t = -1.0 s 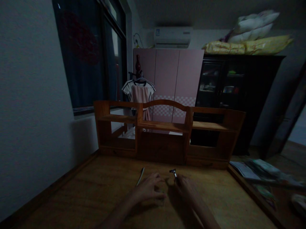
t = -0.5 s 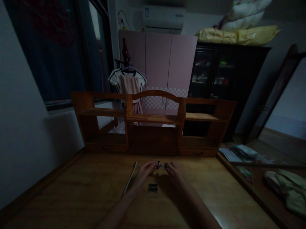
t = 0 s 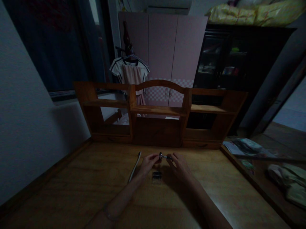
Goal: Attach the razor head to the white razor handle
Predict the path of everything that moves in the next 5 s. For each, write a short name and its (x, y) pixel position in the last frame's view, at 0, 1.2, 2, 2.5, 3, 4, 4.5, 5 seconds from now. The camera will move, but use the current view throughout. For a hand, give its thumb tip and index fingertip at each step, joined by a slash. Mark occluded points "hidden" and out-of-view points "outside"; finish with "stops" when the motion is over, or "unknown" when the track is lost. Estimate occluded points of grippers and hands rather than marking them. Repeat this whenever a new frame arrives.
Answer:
razor handle: (169, 158) (169, 162) (170, 159) (178, 154) (177, 155) (175, 157) (174, 158) (174, 156)
dark razor head cartridge: (161, 156) (162, 158) (159, 159) (161, 161) (160, 181) (158, 181) stops
white toothbrush: (134, 167) (134, 167) (134, 167) (134, 167) (134, 167) (134, 167) (137, 169) (145, 150)
left hand: (160, 156)/(161, 155) (155, 155)/(161, 156) (160, 159)/(163, 158) (162, 162)/(162, 162) (159, 180)/(160, 178) (158, 180)/(157, 171) (139, 163)/(135, 163) (145, 150)/(145, 149)
right hand: (169, 160)/(167, 159) (167, 160)/(169, 167) (170, 157)/(173, 165) (177, 153)/(178, 161) unknown

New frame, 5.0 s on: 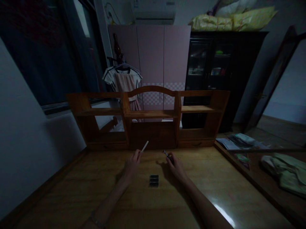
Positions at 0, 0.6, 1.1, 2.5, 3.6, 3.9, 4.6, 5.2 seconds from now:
white toothbrush: (140, 154) (147, 155) stops
left hand: (141, 154)/(141, 153) (146, 160)/(149, 154) (147, 161)/(150, 152) (147, 161)/(150, 153) (147, 162)/(150, 153) stops

